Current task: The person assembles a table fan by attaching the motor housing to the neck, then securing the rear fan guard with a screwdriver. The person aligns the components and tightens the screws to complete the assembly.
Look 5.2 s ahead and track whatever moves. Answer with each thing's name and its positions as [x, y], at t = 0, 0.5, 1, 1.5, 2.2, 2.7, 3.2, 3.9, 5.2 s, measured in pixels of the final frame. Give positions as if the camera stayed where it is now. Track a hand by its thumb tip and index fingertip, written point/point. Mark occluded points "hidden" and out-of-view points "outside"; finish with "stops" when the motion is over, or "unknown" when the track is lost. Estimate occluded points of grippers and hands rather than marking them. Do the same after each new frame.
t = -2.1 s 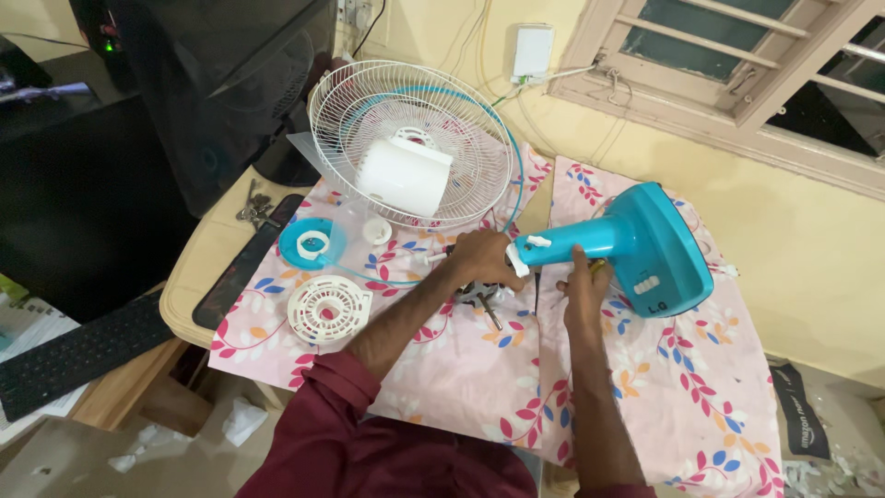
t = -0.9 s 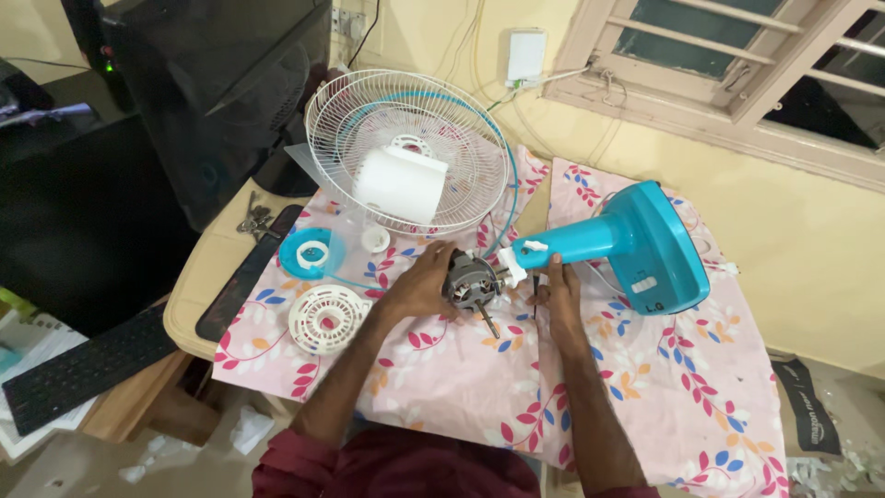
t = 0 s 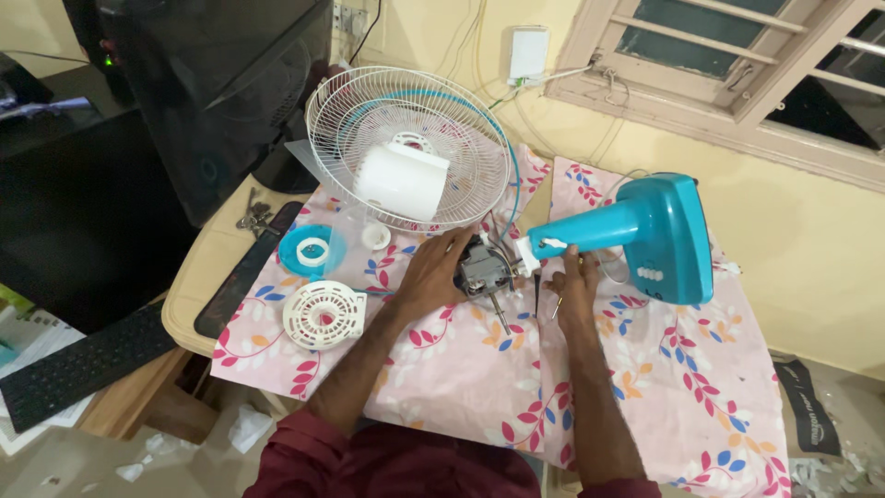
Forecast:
thin blue fan guard rim strip: [513, 213] [513, 213] [513, 213] [513, 213] [513, 213] [518, 210] [427, 240] [365, 295] [365, 295]
left hand: [468, 293]/[472, 222] [474, 312]/[470, 223] [470, 301]/[473, 231] [471, 303]/[464, 226] [446, 268]/[453, 240] [437, 257]/[440, 246] [401, 254]/[401, 238] [461, 271]/[461, 254] [433, 202]/[402, 145]
right hand: [572, 248]/[566, 246] [551, 251]/[544, 244] [536, 248]/[532, 256] [534, 245]/[527, 259] [521, 247]/[521, 249] [534, 247]/[537, 243] [540, 245]/[543, 242] [548, 247]/[535, 246] [550, 251]/[558, 251]

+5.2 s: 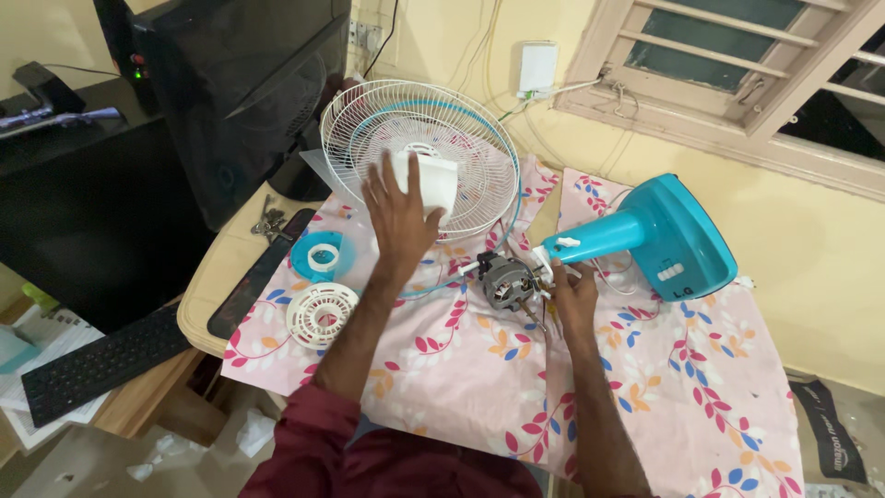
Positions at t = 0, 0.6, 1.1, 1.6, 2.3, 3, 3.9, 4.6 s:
white cylindrical motor housing: [429, 184] [452, 196] [469, 196] [488, 231] [472, 234] [467, 234] [467, 268] [463, 230]
left hand: [440, 212]/[410, 157] [440, 228]/[422, 164] [451, 236]/[438, 160] [469, 254]/[459, 208] [442, 243]/[447, 213] [473, 276]/[448, 215] [462, 298]/[448, 221] [436, 229]/[475, 217]
right hand: [556, 262]/[564, 262] [556, 262]/[566, 262] [558, 262]/[565, 263] [558, 264]/[563, 263] [530, 267]/[539, 261] stops

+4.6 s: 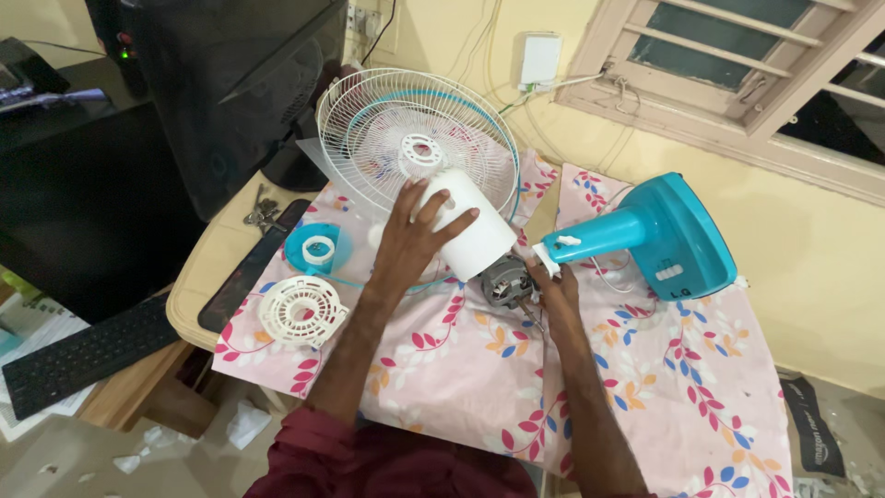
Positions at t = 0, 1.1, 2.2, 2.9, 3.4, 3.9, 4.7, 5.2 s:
teal fan stand with attached motor: [621, 230] [619, 230] [621, 224] [641, 222] [632, 220] [630, 221] [631, 228] [628, 231]
white cylindrical motor housing: [466, 224] [460, 223] [449, 220] [471, 228] [492, 237] [497, 242] [508, 258] [509, 261]
left hand: [435, 222]/[476, 211] [444, 230]/[442, 205] [426, 227]/[425, 202] [440, 232]/[454, 211] [476, 251]/[470, 216] [471, 260]/[473, 228] [487, 282]/[471, 214] [485, 284]/[472, 219]
right hand: [533, 263]/[538, 259] [543, 299]/[529, 259] [536, 283]/[547, 246] [567, 272]/[580, 253] [550, 272]/[564, 253] [551, 272]/[564, 251] stops

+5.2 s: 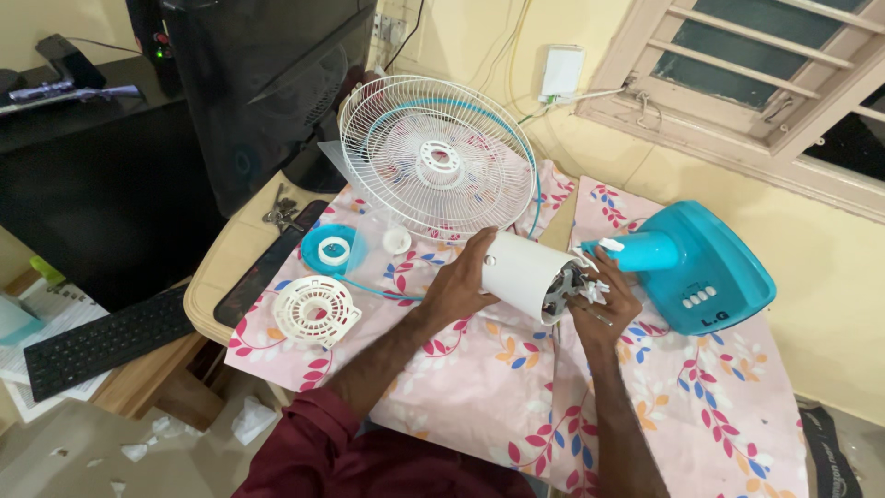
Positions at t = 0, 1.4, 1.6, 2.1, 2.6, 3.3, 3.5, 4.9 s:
teal fan stand with attached motor: [651, 252] [637, 262] [639, 258] [642, 264] [642, 262] [638, 273] [646, 276] [665, 279]
left hand: [501, 296]/[492, 231] [501, 305]/[503, 243] [502, 309]/[503, 244] [520, 334]/[507, 249] [557, 305]/[570, 291] [531, 292]/[537, 281] [534, 297]/[541, 285] [510, 327]/[540, 263]
right hand: [575, 290]/[580, 264] [556, 299]/[554, 263] [559, 298]/[556, 261] [553, 300]/[559, 273] [555, 300]/[563, 273] [596, 289]/[589, 299] [587, 275]/[562, 271] [591, 273]/[593, 265]

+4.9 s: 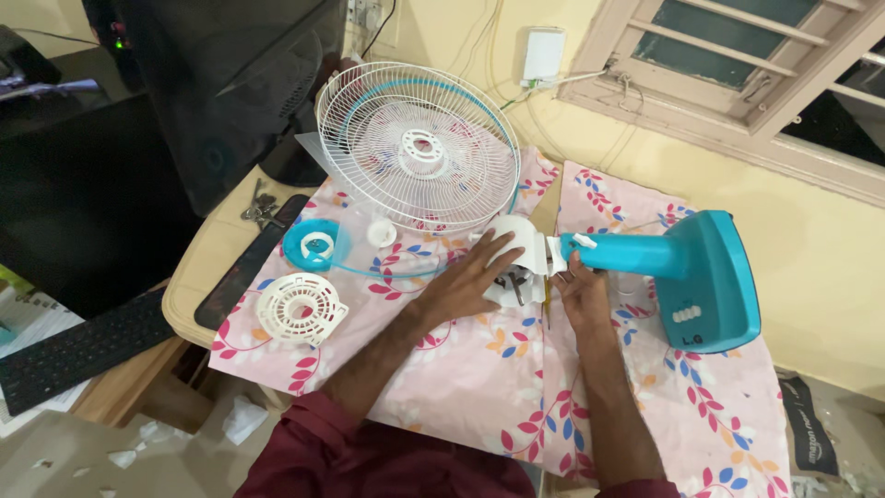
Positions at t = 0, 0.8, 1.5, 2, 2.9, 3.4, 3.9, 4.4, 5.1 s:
teal fan stand with attached motor: [647, 256] [651, 250] [647, 246] [643, 247] [639, 249] [629, 238] [632, 243] [628, 237] [628, 230]
white cylindrical motor housing: [517, 256] [524, 262] [523, 266] [520, 268] [517, 267] [519, 277] [524, 287] stops
left hand: [496, 312]/[524, 247] [502, 318]/[503, 238] [509, 305]/[482, 232] [476, 275]/[478, 243] [508, 305]/[515, 240] [500, 312]/[511, 244] [501, 324]/[519, 256] [508, 311]/[524, 260] [511, 312]/[525, 264]
right hand: [574, 254]/[576, 245] [594, 253]/[589, 244] [596, 253]/[591, 253] [586, 250]/[580, 247] [576, 249]/[577, 245] [571, 249]/[571, 248] [594, 230]/[584, 231] [580, 232]/[577, 229] [584, 233]/[570, 232]

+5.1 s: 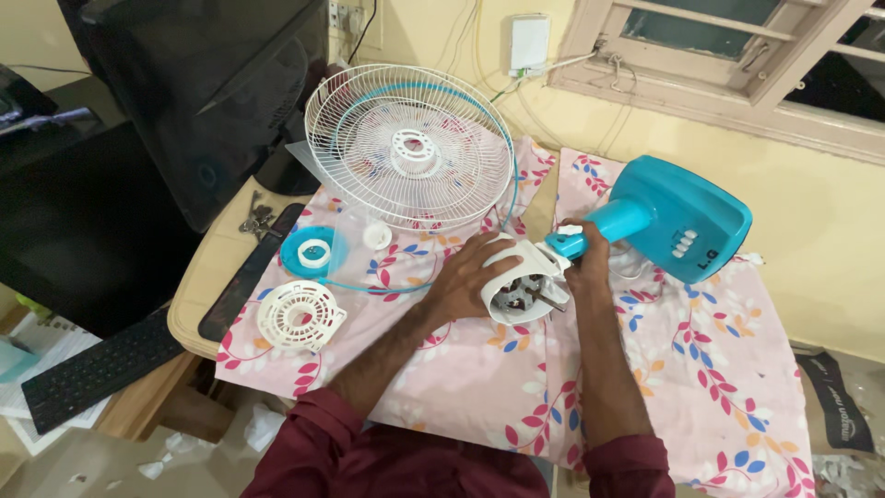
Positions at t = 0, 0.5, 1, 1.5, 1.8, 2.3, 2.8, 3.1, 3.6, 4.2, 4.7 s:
white cylindrical motor housing: [521, 279] [524, 279] [523, 277] [521, 276] [519, 273] [522, 272] [520, 271] [520, 270] [520, 269] [515, 265] [509, 250]
left hand: [511, 307]/[520, 258] [512, 310]/[520, 257] [512, 310]/[519, 250] [513, 310]/[516, 249] [511, 308]/[515, 249] [512, 308]/[518, 247] [510, 305]/[515, 244] [511, 302]/[519, 246] [511, 302]/[520, 244] [507, 300]/[511, 234] [505, 280]/[502, 225]
right hand: [583, 223]/[569, 223] [580, 219]/[568, 221] [554, 218]/[588, 244] [559, 221]/[573, 225] [589, 239]/[567, 216] [589, 212]/[583, 211] [586, 210]/[580, 211] [595, 217]/[591, 215] [602, 220]/[602, 218] [606, 226]/[605, 218] [599, 234]/[619, 236]

